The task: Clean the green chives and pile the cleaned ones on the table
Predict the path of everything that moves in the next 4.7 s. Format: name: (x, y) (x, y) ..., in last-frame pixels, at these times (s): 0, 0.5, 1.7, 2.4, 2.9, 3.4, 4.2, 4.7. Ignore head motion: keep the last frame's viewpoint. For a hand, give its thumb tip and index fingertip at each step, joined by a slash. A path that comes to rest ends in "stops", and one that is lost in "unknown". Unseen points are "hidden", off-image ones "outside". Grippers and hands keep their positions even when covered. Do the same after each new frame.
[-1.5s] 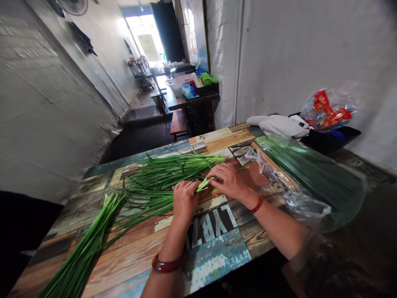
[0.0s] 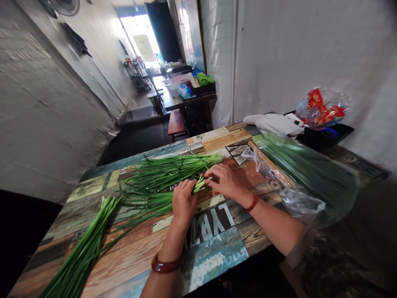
bunch of green chives: (163, 202) (162, 202) (162, 203) (161, 201) (153, 206) (156, 207) (155, 206) (159, 204)
left hand: (192, 192)/(198, 184) (194, 190)/(199, 186) (194, 192)/(200, 186) (194, 191)/(200, 182) (181, 192)/(186, 190) (187, 193)/(193, 185) (186, 192)/(193, 180) (191, 192)/(198, 184)
right hand: (206, 179)/(207, 179) (205, 182)/(204, 183) (212, 169)/(212, 170) (208, 199)/(206, 205) (212, 193)/(208, 199) (219, 163)/(214, 157) (210, 171)/(209, 173) (206, 175)/(204, 179)

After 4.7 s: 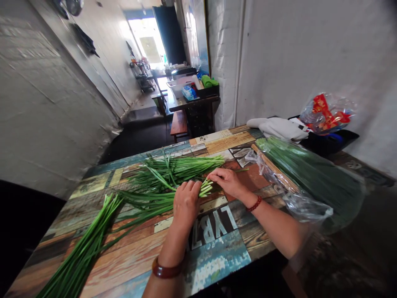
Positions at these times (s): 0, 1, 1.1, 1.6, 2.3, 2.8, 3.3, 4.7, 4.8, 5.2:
right hand: (210, 176)/(208, 180) (220, 165)/(219, 166) (219, 166)/(217, 168) (209, 178)/(209, 184) (223, 164)/(221, 163) (215, 172)/(212, 172) (208, 181)/(206, 181) (212, 179)/(209, 179) (211, 184)/(209, 183) (210, 180)/(211, 185)

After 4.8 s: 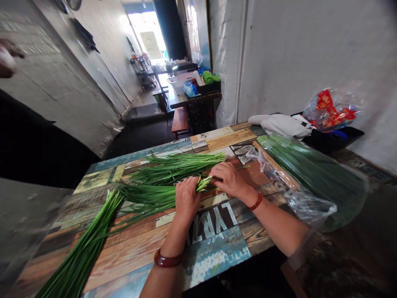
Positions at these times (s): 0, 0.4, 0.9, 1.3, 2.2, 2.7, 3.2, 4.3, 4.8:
right hand: (211, 180)/(209, 179) (210, 177)/(211, 181) (216, 172)/(216, 175) (217, 170)/(214, 173) (215, 172)/(210, 174) (213, 183)/(208, 184) (208, 175)/(209, 180) (206, 177)/(207, 181) (219, 165)/(214, 166)

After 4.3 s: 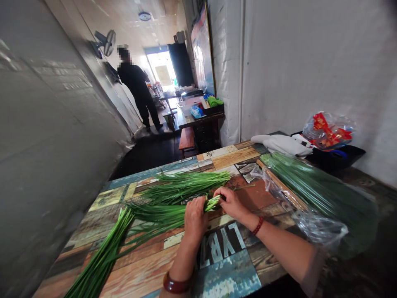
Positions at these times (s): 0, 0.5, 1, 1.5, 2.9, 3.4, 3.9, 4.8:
bunch of green chives: (172, 215) (171, 215) (172, 214) (172, 214) (177, 200) (167, 208) (180, 216) (146, 227)
left hand: (201, 210)/(208, 205) (201, 209)/(208, 196) (206, 206)/(212, 201) (209, 207)/(212, 205) (208, 194)/(210, 190) (198, 191)/(198, 190) (211, 190)/(210, 188) (193, 203)/(196, 200)
right hand: (214, 196)/(215, 199) (226, 184)/(222, 185) (225, 196)/(214, 179) (217, 214)/(212, 183) (226, 181)/(219, 179) (237, 179)/(231, 176) (224, 188)/(220, 192) (210, 231)/(208, 225)

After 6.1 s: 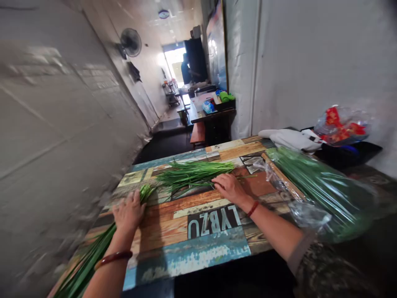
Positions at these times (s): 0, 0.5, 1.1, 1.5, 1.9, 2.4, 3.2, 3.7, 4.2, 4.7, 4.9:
loose heap of green chives: (194, 172) (193, 169) (193, 181) (193, 183) (188, 182) stops
left hand: (146, 199)/(141, 188) (210, 178)/(209, 160) (215, 173)/(211, 167) (218, 183)/(214, 170) (206, 182)/(211, 175) (210, 180)/(214, 171) (217, 182)/(218, 183) (216, 181)/(217, 183) (218, 183)/(218, 179) (212, 182)/(217, 176) (215, 182)/(218, 177)
right hand: (218, 184)/(214, 183) (238, 162)/(238, 156) (240, 160)/(239, 153) (240, 160)/(236, 156) (235, 170)/(233, 169) (234, 170)/(234, 169) (232, 165)/(231, 168) (222, 175)/(223, 178) (242, 159)/(242, 167) (236, 167)/(232, 165) (236, 169)/(233, 167)

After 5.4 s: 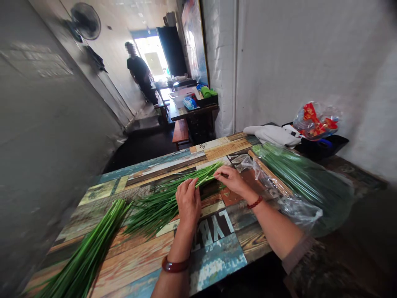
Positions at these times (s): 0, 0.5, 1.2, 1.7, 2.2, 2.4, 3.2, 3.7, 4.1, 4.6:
few green chive stalks: (200, 185) (204, 187) (203, 185) (204, 185) (204, 188) (204, 187) (206, 187) (207, 186) (208, 187) (203, 185)
left hand: (197, 187)/(199, 179) (201, 192)/(203, 190) (201, 189)/(203, 189) (201, 189)/(202, 188) (201, 190)/(202, 188) (200, 190)/(202, 189) (204, 191)/(205, 190) (204, 192)/(206, 186) (206, 193)/(209, 187) (201, 190)/(204, 187)
right hand: (215, 175)/(214, 178) (211, 182)/(208, 184) (218, 172)/(216, 170) (213, 180)/(210, 181) (215, 173)/(216, 178) (216, 173)/(216, 179) (214, 175)/(215, 180) (214, 175)/(212, 182) (211, 184)/(211, 189) (214, 176)/(210, 177)

